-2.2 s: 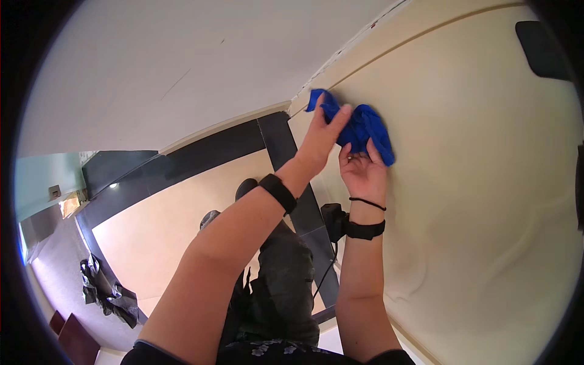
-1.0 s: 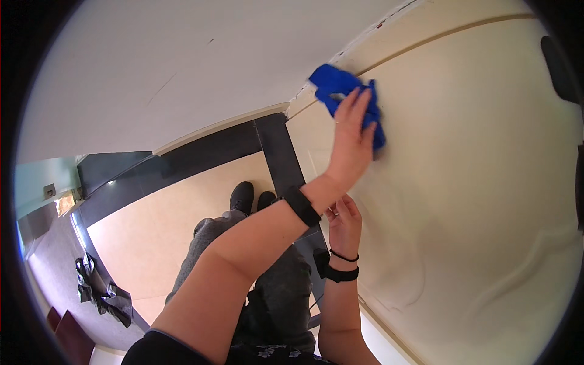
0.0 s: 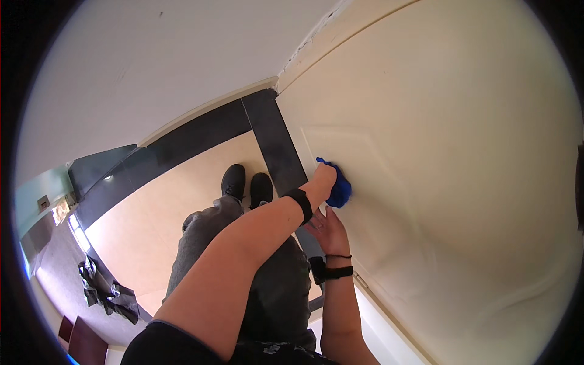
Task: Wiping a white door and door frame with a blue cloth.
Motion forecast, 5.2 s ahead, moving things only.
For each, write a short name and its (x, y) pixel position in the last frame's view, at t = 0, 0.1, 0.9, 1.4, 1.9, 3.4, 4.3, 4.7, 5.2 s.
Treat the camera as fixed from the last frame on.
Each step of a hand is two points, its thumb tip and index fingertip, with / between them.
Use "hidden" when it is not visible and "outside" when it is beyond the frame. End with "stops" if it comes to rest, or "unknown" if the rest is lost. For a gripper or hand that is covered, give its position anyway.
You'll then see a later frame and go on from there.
blue cloth: (338, 184) (346, 180) (314, 175) (329, 195) (328, 190) (336, 243) (389, 240) (481, 264) hidden
left hand: (325, 186)/(326, 181) (334, 189)/(333, 182) (275, 248)/(272, 227) (300, 263)/(295, 249) (292, 256)/(289, 244) (284, 248)/(280, 239) (268, 260)/(275, 245) (289, 291)/(300, 281) unknown
right hand: (330, 209)/(322, 204) (344, 196)/(333, 189) (325, 177)/(325, 168) (333, 197)/(336, 186) (338, 196)/(342, 186) (336, 248)/(340, 248) (406, 250)/(401, 236) (494, 282)/(494, 252) unknown

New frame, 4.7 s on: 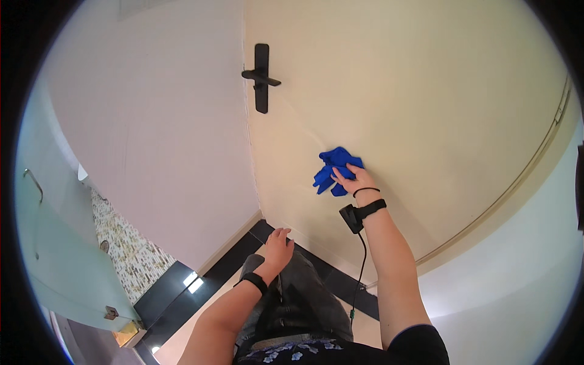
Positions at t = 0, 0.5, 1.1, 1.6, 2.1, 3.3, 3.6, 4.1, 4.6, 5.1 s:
blue cloth: (338, 170) (332, 120) (318, 102) (295, 63) (291, 32) outside outside hidden (74, 54) (67, 79)
left hand: (294, 244)/(291, 231) (321, 152)/(308, 142) (340, 109)/(319, 85) (315, 66)/(298, 46) (313, 40)/(303, 18) outside (151, 4)/outside unknown
right hand: (350, 164)/(345, 163) (349, 117)/(345, 114) (340, 117)/(328, 113) (329, 94)/(330, 87) (320, 53)/(324, 32) outside outside (121, 36)/(116, 36) (123, 90)/(118, 91) (124, 87)/(121, 90)

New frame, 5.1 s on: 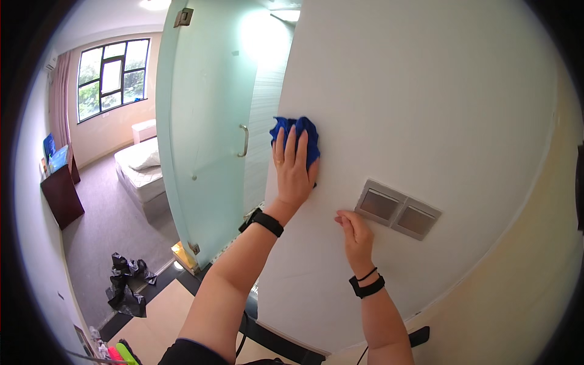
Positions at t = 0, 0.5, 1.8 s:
blue cloth: (296, 143) (299, 90) (354, 97)
left hand: (315, 157)/(306, 131) (319, 106)/(314, 83) (366, 125)/(376, 104)
right hand: (347, 218)/(343, 215) (352, 221)/(347, 220) (375, 231)/(367, 232)

